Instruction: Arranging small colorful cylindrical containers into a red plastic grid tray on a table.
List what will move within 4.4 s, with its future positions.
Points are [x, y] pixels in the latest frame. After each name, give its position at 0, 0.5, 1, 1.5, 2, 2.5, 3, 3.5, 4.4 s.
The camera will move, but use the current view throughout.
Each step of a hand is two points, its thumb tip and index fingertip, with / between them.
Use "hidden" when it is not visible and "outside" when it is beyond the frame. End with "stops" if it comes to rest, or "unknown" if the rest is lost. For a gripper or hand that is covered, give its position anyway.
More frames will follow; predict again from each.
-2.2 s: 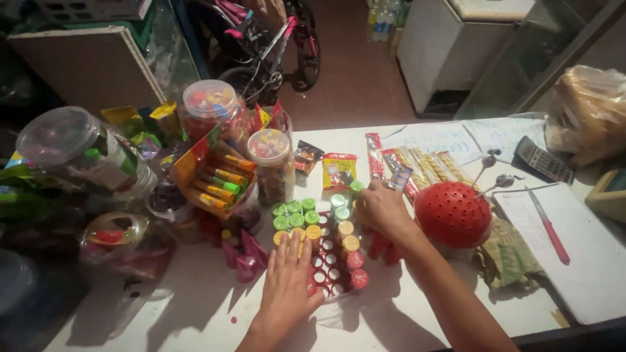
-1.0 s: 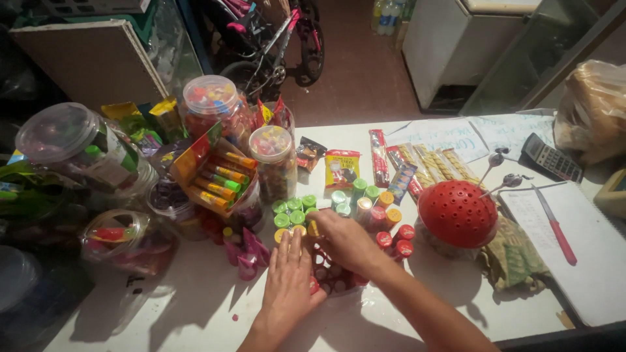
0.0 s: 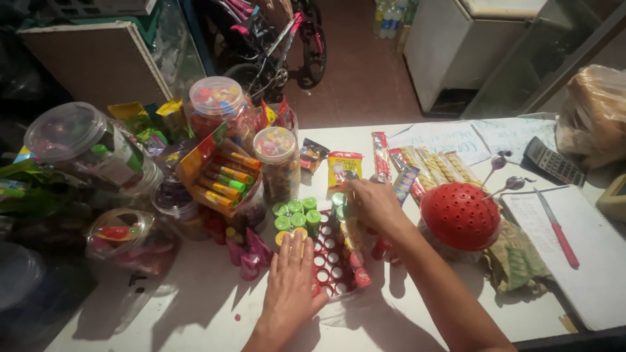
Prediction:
green-capped candy tube: [313, 219] [313, 219] [312, 219] [311, 220] [345, 198] [366, 226] stops
green-capped candy tube: [309, 203] [309, 203] [309, 203] [309, 203] [309, 203] [309, 203] [309, 203] [309, 204] [374, 206]
right hand: [353, 198]/[351, 193] [354, 204]/[340, 192] [308, 224]/[316, 215] [311, 229]/[307, 212] [345, 209]/[340, 188] [375, 228]/[362, 215] [365, 226]/[357, 218] [306, 213]/[321, 206] [382, 217]/[378, 201]

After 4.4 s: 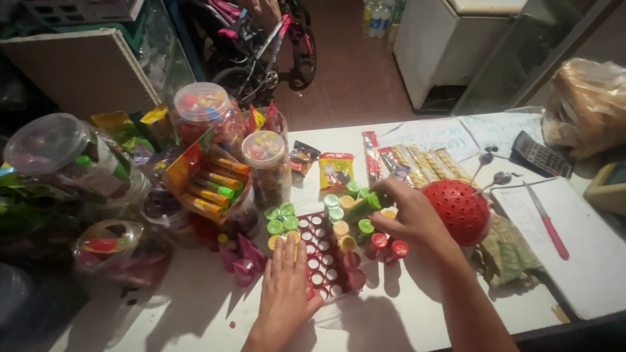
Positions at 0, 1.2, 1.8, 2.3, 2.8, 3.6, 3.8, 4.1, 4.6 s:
red plastic grid tray: [316, 257] [314, 261] [321, 278] [313, 300] [306, 287] stops
green-capped candy tube: [364, 206] [368, 228] stops
red-capped candy tube: [356, 279] [356, 279] hidden hidden hidden hidden hidden hidden [345, 244]
red-capped candy tube: [351, 260] [351, 260] hidden hidden [326, 247] stops
yellow-capped candy tube: [346, 243] [346, 243] [354, 264] [344, 266] [310, 248] stops
left hand: [321, 296]/[302, 240] [324, 295]/[299, 245] [341, 340]/[312, 278] outside/[318, 307] [309, 290]/[298, 283] [309, 244]/[306, 248] [306, 239]/[302, 245] [305, 231]/[304, 233] [308, 235]/[312, 234]
right hand: [371, 217]/[368, 201] [344, 254]/[354, 240] [361, 287]/[362, 257] [365, 286]/[353, 260] [347, 259]/[336, 248] [340, 242]/[341, 242] [342, 238]/[341, 239] [340, 250]/[341, 242] [352, 256]/[353, 235]

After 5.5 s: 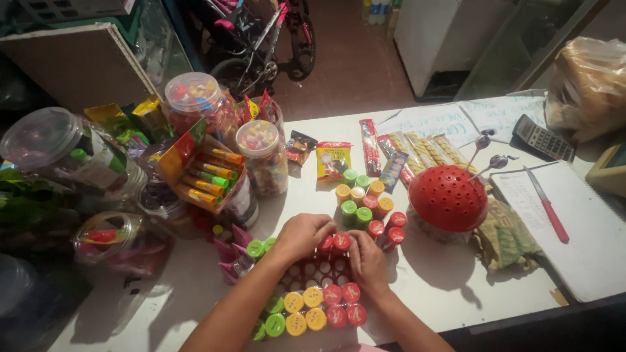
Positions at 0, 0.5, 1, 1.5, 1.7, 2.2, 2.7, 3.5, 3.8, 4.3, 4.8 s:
red plastic grid tray: [307, 279] [301, 284] [304, 289] [306, 290] [302, 277] [298, 266] [295, 265] [296, 259] [303, 257] [305, 258] [320, 268]
red-capped candy tube: [341, 242] [336, 247] [334, 242] [332, 236] [332, 234] [323, 221] [325, 208] [329, 185] stops
red-capped candy tube: [326, 243] [319, 246] [325, 251] [324, 250] [315, 234] [309, 223] [305, 221] [308, 220] [307, 220] [308, 220] [329, 230]
jar with red perforated dome lid: [448, 199] [448, 199] [448, 199] [448, 199] [448, 199] [448, 199] [448, 199] [448, 199] [448, 199] [454, 198] [460, 188]
left hand: [333, 225]/[329, 234] [326, 233]/[322, 234] [322, 247]/[325, 243] [316, 257]/[312, 247] [311, 244]/[306, 232] [306, 234]/[299, 223] [298, 234]/[294, 224] [302, 238]/[294, 223] [302, 239]/[294, 224] [304, 238]/[296, 223] [324, 244]/[315, 230]
right hand: [351, 240]/[346, 236] [334, 259]/[333, 233] [336, 255]/[335, 240] [336, 252]/[345, 248] [339, 236]/[336, 233] [319, 224]/[321, 218] [331, 222]/[323, 212] [336, 201]/[332, 182] [427, 242]/[425, 233] [431, 260]/[420, 236] [443, 223]/[422, 193]

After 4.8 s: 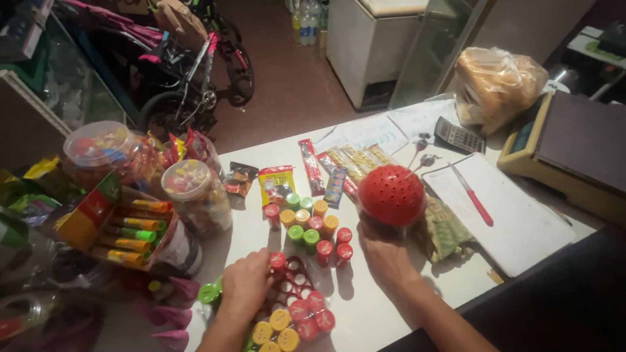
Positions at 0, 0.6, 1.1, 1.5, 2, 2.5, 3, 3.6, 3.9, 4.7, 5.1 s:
red plastic grid tray: [274, 303] [294, 293] [303, 287] [313, 276] [314, 278] [315, 277] [315, 282] [317, 281] [312, 281] [313, 288] [314, 288]
red-capped candy tube: [278, 261] [304, 253] [313, 246] [321, 237] [324, 237] [323, 237] [310, 232] [292, 225] [291, 228] [289, 235] [289, 235]
yellow-capped candy tube: hidden hidden hidden hidden hidden [308, 241] [310, 244] [310, 246] [310, 248] [311, 253] [309, 255]
jar with red perforated dome lid: [391, 198] [402, 188] stops
left hand: [274, 277]/[263, 264] [294, 266]/[289, 256] [305, 263]/[299, 247] [315, 254]/[308, 238] [313, 259]/[306, 238] [300, 253]/[296, 245] [307, 257]/[295, 247] [293, 260]/[289, 253] [290, 258]/[288, 251] [279, 246]/[280, 240] [275, 252]/[286, 246]
right hand: [379, 235]/[355, 210] [367, 235]/[364, 215] [339, 261]/[344, 216] [331, 250]/[333, 208] [367, 244]/[365, 217] [321, 249]/[330, 233] [319, 251]/[318, 239] [297, 234]/[287, 215] [290, 238]/[283, 229] [303, 263]/[310, 250] [306, 262]/[309, 256]

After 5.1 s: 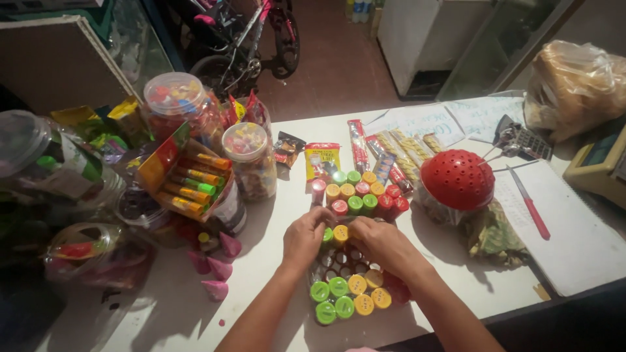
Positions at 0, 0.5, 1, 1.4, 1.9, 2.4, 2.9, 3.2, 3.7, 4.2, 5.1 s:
red plastic grid tray: [356, 265] [355, 264] [359, 265] [352, 265] [351, 267] [348, 275] [347, 277] [347, 276] [352, 276] [358, 274] [346, 288]
yellow-capped candy tube: [355, 233] [354, 232] [334, 198] [319, 206] stops
clear plastic wrapper: hidden hidden hidden hidden hidden hidden hidden hidden [381, 238] [361, 228] [346, 237]
left hand: [322, 224]/[334, 220] [322, 222]/[334, 224] [324, 227]/[324, 215] [309, 255]/[300, 232] [297, 248]/[300, 232] [303, 259]/[296, 257] [297, 262]/[294, 263] [300, 262]/[293, 264] [298, 268]/[288, 275] [324, 260]/[319, 224] [313, 263]/[305, 244]
right hand: [351, 238]/[354, 233] [359, 246]/[355, 240] [338, 209]/[330, 193] [319, 212]/[312, 202] [329, 232]/[329, 231] [315, 250]/[303, 238] [310, 244]/[305, 248] [311, 247]/[309, 246] [309, 225]/[311, 226] [383, 240]/[379, 233] [377, 244]/[378, 234]

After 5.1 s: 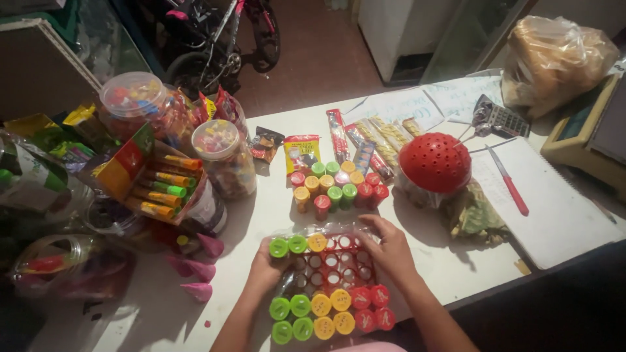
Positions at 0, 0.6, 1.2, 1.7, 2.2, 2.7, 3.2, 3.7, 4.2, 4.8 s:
red plastic grid tray: [330, 279] [328, 280] [324, 281] [319, 278] [310, 271] [313, 264] [317, 263] [318, 258] [322, 266] [311, 273]
clear plastic wrapper: [328, 229] [322, 231] [314, 233] [305, 232] [295, 223] [305, 216] [308, 213] [305, 210] [303, 211] [306, 223]
left hand: [296, 256]/[288, 238] [296, 265]/[286, 242] [255, 254]/[281, 243] [252, 240]/[275, 239] [249, 223]/[266, 234] [258, 214]/[270, 230] [260, 213]/[275, 227] [273, 223]/[273, 230] [273, 223]/[268, 231] [268, 229]/[268, 237]
right hand: [358, 233]/[358, 223] [359, 233]/[354, 225] [353, 231]/[348, 225] [347, 227]/[343, 225] [345, 223]/[340, 224] [347, 217]/[344, 222] [350, 206]/[345, 217] [347, 204]/[345, 207] [338, 200]/[342, 194] [315, 241]/[308, 230]

